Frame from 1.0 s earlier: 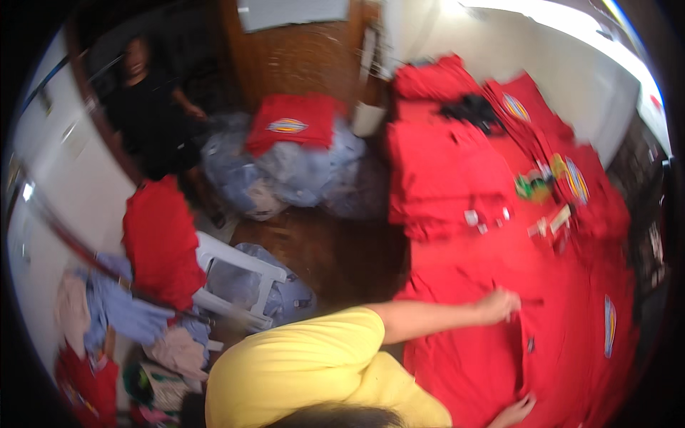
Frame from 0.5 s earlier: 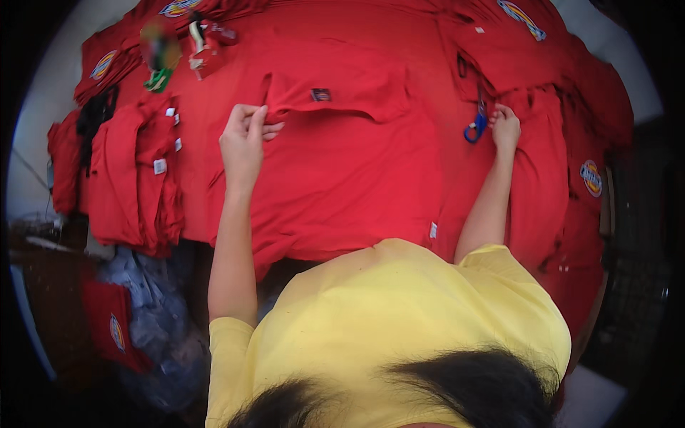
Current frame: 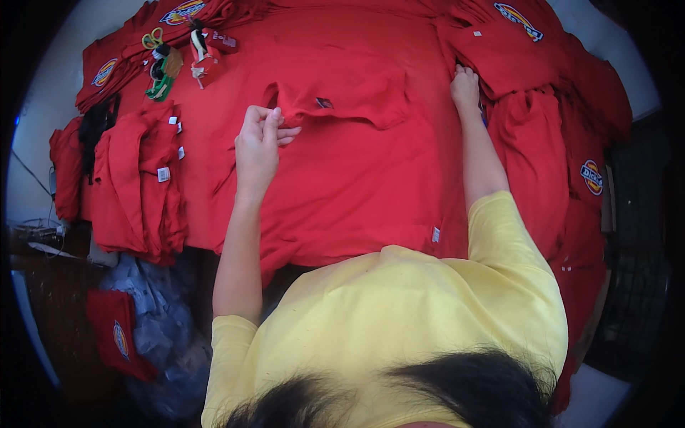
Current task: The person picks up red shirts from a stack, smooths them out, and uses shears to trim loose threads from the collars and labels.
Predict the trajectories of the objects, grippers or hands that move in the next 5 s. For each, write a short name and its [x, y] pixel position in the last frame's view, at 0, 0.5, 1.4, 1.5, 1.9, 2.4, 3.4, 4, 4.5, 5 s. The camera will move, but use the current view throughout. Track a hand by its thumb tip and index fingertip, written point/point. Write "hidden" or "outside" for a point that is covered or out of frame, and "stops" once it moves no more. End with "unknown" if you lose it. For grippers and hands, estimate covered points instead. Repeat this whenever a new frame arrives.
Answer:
red T-shirt: [337, 166] [317, 175] [319, 179] [320, 179] [332, 167] [330, 164] [306, 167] [305, 172] [306, 165] [324, 147]
black thread snips: [460, 67] [339, 117] [310, 123] [361, 99] [454, 113] [409, 136] [390, 129] [366, 202] [410, 145] [443, 100]
left hand: [276, 109]/[278, 119] [270, 111]/[270, 121] [270, 123]/[270, 130] [257, 103]/[255, 106] [350, 109]/[349, 101] [243, 106]/[247, 97] [214, 149]/[217, 150] [206, 163]/[207, 150] [209, 138]/[208, 131] [223, 137]/[214, 142]
right hand: [458, 75]/[458, 69] [351, 115]/[343, 105] [317, 124]/[325, 117] [354, 104]/[359, 97] [444, 114]/[447, 113] [399, 143]/[404, 129] [376, 134]/[371, 135] [364, 206]/[353, 200] [352, 166]/[355, 161] [437, 96]/[449, 86]

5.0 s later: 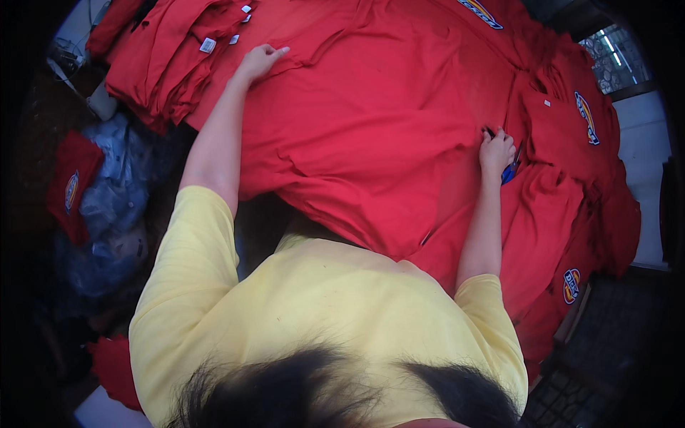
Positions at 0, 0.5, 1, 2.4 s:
red T-shirt: [359, 112] [355, 101] [358, 88] [349, 80]
left hand: [279, 47]/[266, 48] [182, 13]/[191, 6] [267, 19]/[256, 8] [223, 84]/[224, 90]
right hand: [485, 127]/[500, 126] [564, 139]/[559, 128] [507, 97]/[509, 94] [487, 204]/[473, 186]

